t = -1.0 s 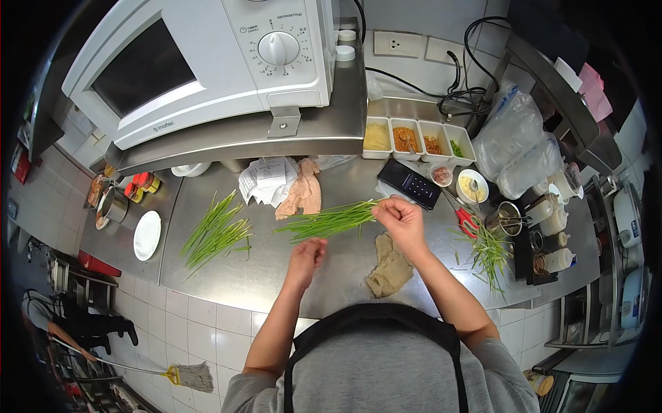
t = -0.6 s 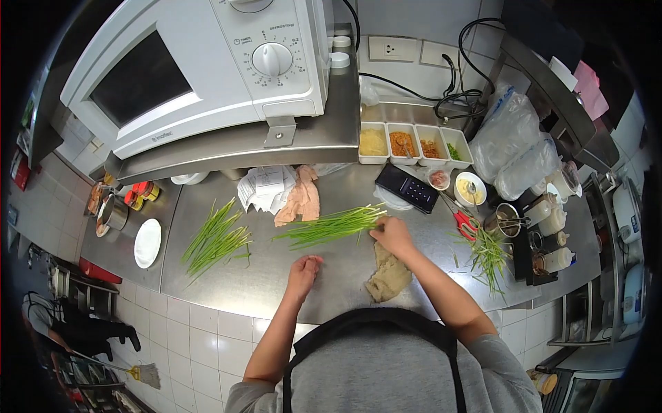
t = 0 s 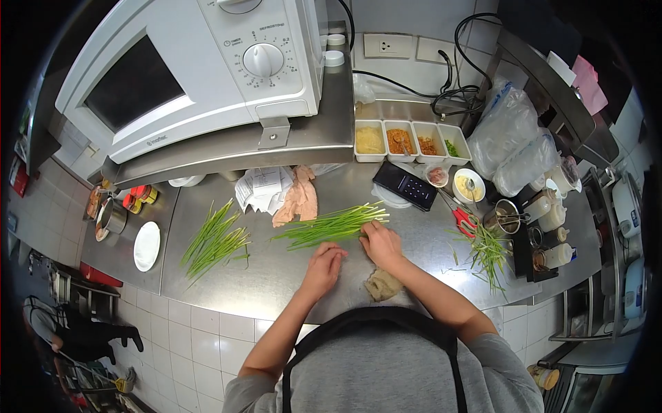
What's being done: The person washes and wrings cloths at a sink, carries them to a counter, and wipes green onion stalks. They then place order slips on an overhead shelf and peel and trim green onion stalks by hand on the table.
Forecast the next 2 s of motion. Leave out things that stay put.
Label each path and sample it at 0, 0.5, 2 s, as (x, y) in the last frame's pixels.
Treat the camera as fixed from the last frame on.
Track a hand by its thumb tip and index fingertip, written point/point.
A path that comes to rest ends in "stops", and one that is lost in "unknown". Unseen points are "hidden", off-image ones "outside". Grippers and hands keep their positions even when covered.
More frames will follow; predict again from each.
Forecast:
bunch of green onion stalks: (333, 225) (327, 208) (330, 236)
beige cloth: (383, 283) (383, 283) (371, 271)
left hand: (340, 257)/(345, 255) (336, 225)/(342, 224) (331, 250)/(321, 228)
right hand: (363, 240)/(367, 236) (367, 241)/(369, 240) (380, 275)/(380, 260)

